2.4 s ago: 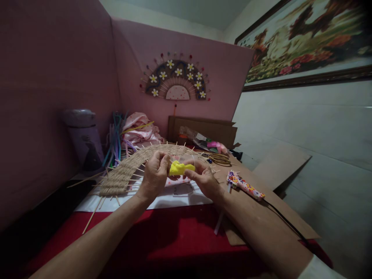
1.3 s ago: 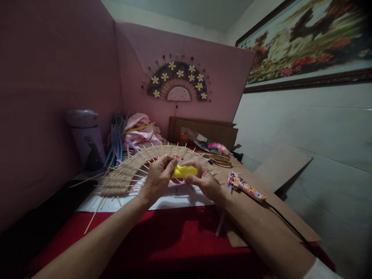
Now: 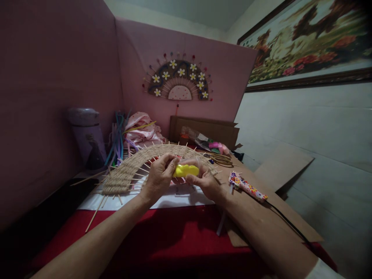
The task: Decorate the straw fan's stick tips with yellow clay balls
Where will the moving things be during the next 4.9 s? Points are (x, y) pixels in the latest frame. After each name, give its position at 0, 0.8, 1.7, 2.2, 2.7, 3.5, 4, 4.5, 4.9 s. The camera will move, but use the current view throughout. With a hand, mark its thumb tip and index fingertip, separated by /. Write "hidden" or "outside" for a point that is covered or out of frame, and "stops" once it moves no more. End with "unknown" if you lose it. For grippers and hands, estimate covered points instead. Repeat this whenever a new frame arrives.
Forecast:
yellow clay in clear plastic wrapper: (186, 170) (185, 170) (186, 169) (186, 172) (186, 170) (187, 169) (187, 168) (182, 164) (181, 166)
right hand: (187, 177)/(183, 167) (188, 177)/(181, 163) (190, 175)/(183, 165) (189, 179)/(184, 167) (191, 175)/(184, 166) (192, 171)/(184, 165) (191, 169)/(184, 162) (197, 164)/(194, 161) (190, 170)/(192, 167)

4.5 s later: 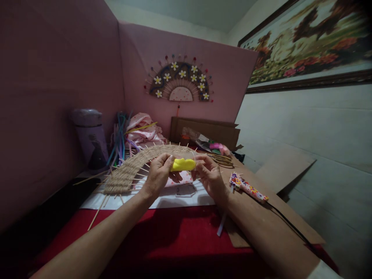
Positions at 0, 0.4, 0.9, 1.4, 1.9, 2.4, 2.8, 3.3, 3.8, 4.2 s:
yellow clay in clear plastic wrapper: (183, 164) (182, 167) (182, 164) (181, 164) (181, 164) (181, 164) (180, 163) (172, 163) (173, 169) hidden
left hand: (179, 155)/(178, 162) (178, 156)/(178, 162) (176, 155)/(176, 162) (175, 155)/(175, 161) (175, 154)/(175, 161) (175, 154)/(174, 161) (176, 154)/(174, 161) (161, 155)/(162, 165) (173, 160)/(172, 155) (182, 167)/(182, 170)
right hand: (197, 164)/(194, 161) (191, 170)/(193, 167) (199, 161)/(196, 159) (201, 159)/(201, 165) (198, 159)/(198, 164) (198, 161)/(197, 163) (198, 162)/(197, 161) (198, 158)/(198, 163) (191, 164)/(189, 164) (189, 167)/(184, 166)

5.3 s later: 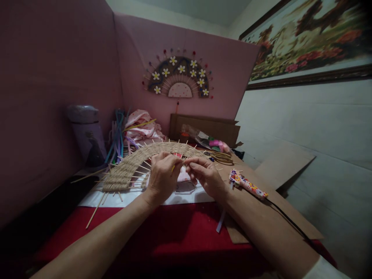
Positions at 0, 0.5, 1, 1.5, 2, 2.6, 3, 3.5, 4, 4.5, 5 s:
left hand: (182, 163)/(183, 167) (180, 166)/(179, 172) (183, 163)/(184, 165) (187, 166)/(187, 170) (186, 166)/(186, 170) (185, 164)/(185, 170) (183, 162)/(185, 166) (184, 160)/(183, 166) (188, 163)/(186, 168) (196, 172)/(196, 173) (194, 172)/(195, 174)
right hand: (190, 164)/(186, 163) (186, 168)/(182, 167) (192, 163)/(188, 161) (187, 165)/(188, 170) (190, 164)/(188, 171) (194, 164)/(186, 170) (194, 158)/(192, 166) (189, 163)/(191, 168) (195, 163)/(196, 175) (195, 170)/(194, 176) (193, 171)/(193, 176)

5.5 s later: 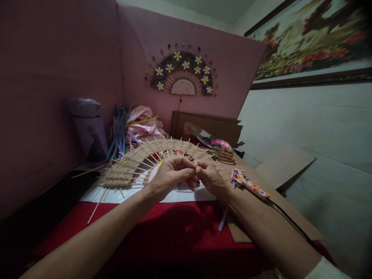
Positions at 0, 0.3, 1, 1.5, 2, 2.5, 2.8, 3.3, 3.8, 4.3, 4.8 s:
yellow clay in clear plastic wrapper: (160, 164) (160, 164) (160, 164) (160, 164) (160, 164) (160, 164) (160, 164) (160, 164) (160, 164) (160, 164) (168, 162)
left hand: (200, 170)/(196, 171) (199, 171)/(196, 171) (195, 169)/(196, 171) (190, 168)/(190, 174) (191, 166)/(192, 168) (201, 169)/(196, 170) (200, 171)/(193, 170) (200, 171)/(193, 170) (202, 172)/(195, 171) (201, 171)/(197, 169) (177, 156)/(181, 159)
right hand: (196, 169)/(196, 175) (195, 169)/(196, 175) (195, 164)/(196, 174) (196, 164)/(196, 173) (194, 163)/(198, 170) (195, 168)/(197, 173) (194, 169)/(196, 174) (195, 169)/(197, 174) (198, 169)/(194, 177) (200, 167)/(193, 182) (202, 153)/(199, 159)

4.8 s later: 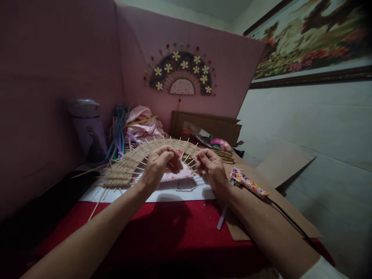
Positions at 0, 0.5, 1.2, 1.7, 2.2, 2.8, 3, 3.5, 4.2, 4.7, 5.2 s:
yellow clay in clear plastic wrapper: (168, 162) (171, 161) (181, 157) (183, 155) (184, 157) (182, 156) (182, 156) (182, 156) (181, 159) (182, 163) (184, 159)
left hand: (176, 155)/(179, 158) (173, 168)/(174, 156) (179, 162)/(184, 157) (184, 160)/(181, 155) (184, 160)/(183, 157) (182, 159)/(181, 153) (182, 158)/(181, 153) (181, 157)/(181, 152) (180, 155)/(179, 153) (182, 160)/(180, 161) (183, 163)/(181, 152)
right hand: (200, 153)/(197, 158) (191, 159)/(192, 168) (194, 162)/(192, 157) (195, 162)/(194, 158) (195, 163)/(193, 154) (194, 164)/(190, 158) (194, 163)/(190, 156) (195, 162)/(188, 158) (188, 167)/(186, 161) (185, 169)/(183, 164) (188, 166)/(188, 161)

